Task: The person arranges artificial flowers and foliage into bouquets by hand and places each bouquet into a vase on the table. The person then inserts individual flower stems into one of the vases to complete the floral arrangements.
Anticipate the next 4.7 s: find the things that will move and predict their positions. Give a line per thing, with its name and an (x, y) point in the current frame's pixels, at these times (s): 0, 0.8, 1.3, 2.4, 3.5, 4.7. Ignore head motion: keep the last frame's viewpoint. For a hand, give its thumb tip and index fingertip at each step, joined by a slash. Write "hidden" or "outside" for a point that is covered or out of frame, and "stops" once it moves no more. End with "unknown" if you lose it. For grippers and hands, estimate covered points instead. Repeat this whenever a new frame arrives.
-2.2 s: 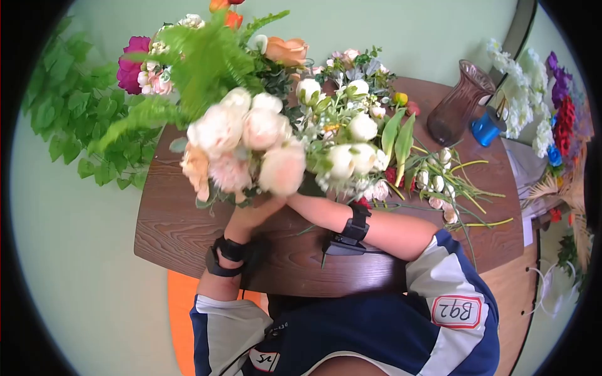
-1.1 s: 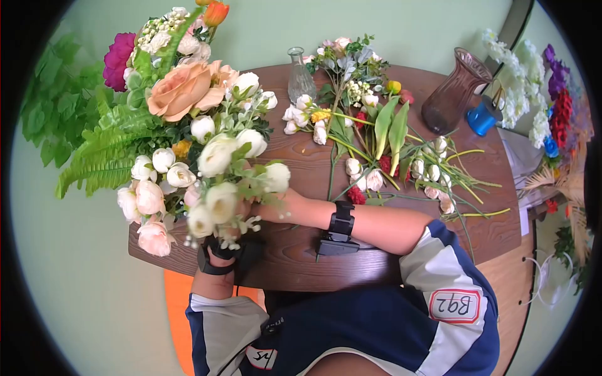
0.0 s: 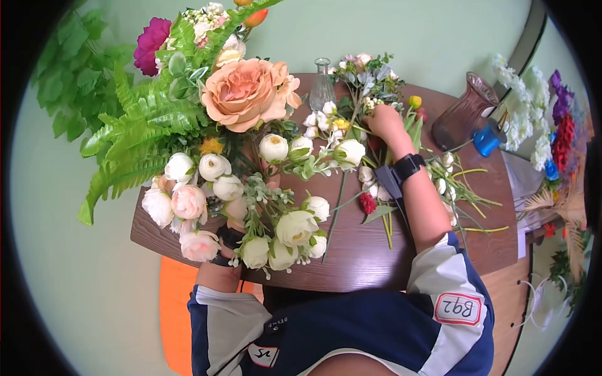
mixed flower and fern bouquet: (221, 164) (220, 165) (222, 163) (218, 166) (228, 164) (207, 160)
white berry sprig with leaves: (373, 105) (366, 51) (380, 41) (347, 143) (264, 151) (174, 142)
left hand: (233, 168)/(255, 168) (236, 169)/(261, 163) (236, 166)/(257, 165) (244, 181)/(249, 175) (202, 180)/(211, 175) (210, 176)/(224, 171)
right hand: (366, 120)/(375, 119) (367, 78)/(370, 78) (373, 72)/(380, 71) (319, 152)/(322, 120) (300, 176)/(295, 136) (346, 133)/(360, 127)

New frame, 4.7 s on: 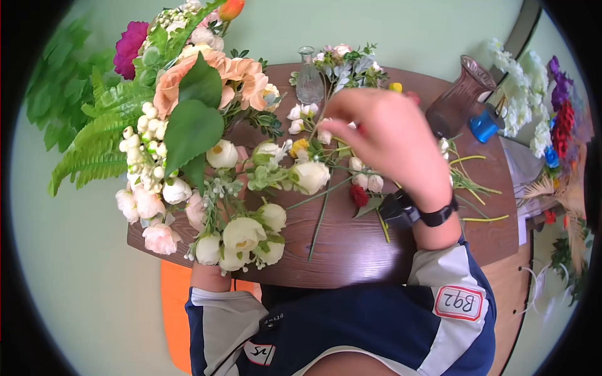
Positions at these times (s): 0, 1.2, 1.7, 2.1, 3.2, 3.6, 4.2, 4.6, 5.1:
mixed flower and fern bouquet: (193, 160) (196, 157) (199, 158) (192, 160) (200, 160) (202, 164) (211, 164) (210, 164) (218, 150)
white berry sprig with leaves: (155, 146) (153, 148) (159, 150) (169, 142) (189, 133) (201, 139) (226, 150) (208, 149) (217, 101)
yellow tulip: (396, 87) (404, 90) (394, 68) (388, 79) (460, 29) (395, 16) (375, 30) (333, 34) (323, 31)
left hand: (196, 176)/(210, 170) (212, 165)/(227, 159) (223, 173)/(231, 159) (198, 190)/(208, 173) (249, 186)/(241, 169) (236, 195)/(246, 170) (247, 192)/(260, 162) (243, 193)/(257, 160) (242, 179)/(245, 147)
right hand: (331, 124)/(346, 116) (369, 151)/(390, 130) (422, 102)/(425, 96) (383, 137)/(397, 124) (392, 98)/(398, 81) (303, 129)/(306, 107) (280, 141)/(276, 122) (267, 153)/(287, 146) (278, 130)/(298, 136)

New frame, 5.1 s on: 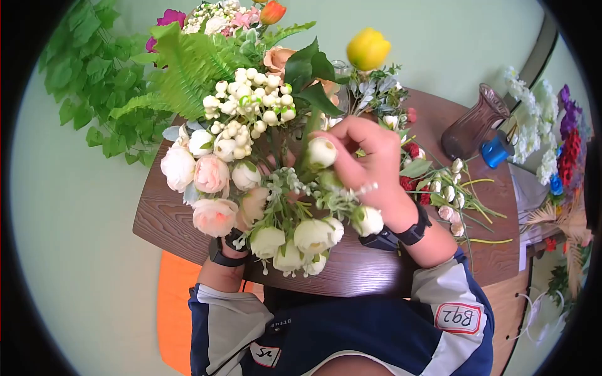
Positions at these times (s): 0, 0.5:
right hand: (316, 139)/(334, 146) (402, 129)/(415, 135)

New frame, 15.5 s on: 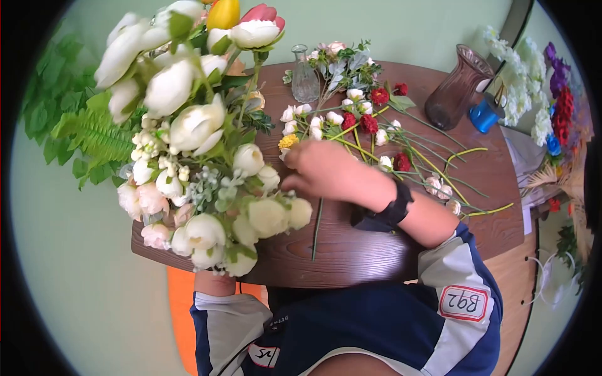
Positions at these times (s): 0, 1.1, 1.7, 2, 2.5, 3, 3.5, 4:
mixed flower and fern bouquet: hidden (206, 150) (226, 156) (227, 153) (213, 144) (219, 141) (221, 140) (209, 138)
white berry sprig with leaves: hidden (173, 140) (168, 171) (208, 181) (170, 142) (185, 120) (191, 137) (182, 126)
yellow tulip: hidden hidden (246, 13) (264, 15) (245, 5) (225, 13) (206, 22) (188, 32)
pink tulip: hidden (264, 19) (314, 33) (335, 41) (298, 32) (270, 43) hidden hidden
white ranunculus stem: hidden (206, 76) (242, 113) (233, 98) (215, 71) (235, 55) (257, 57) (237, 44)
pale pink flower stem: hidden (430, 82) (332, 175) (315, 186) (288, 141) (305, 112) (328, 123) (306, 89)
red flower stem: (379, 97) (379, 97) (379, 97) (379, 97) (379, 97) (384, 68) (389, 32) (270, 21)
right hand: (296, 178)/(298, 164) (333, 102)/(317, 103) (283, 192)/(281, 176) (288, 193)/(279, 181) (341, 118)/(343, 114) (372, 106)/(372, 98) (384, 61)/(379, 56) (395, 99)/(358, 57)

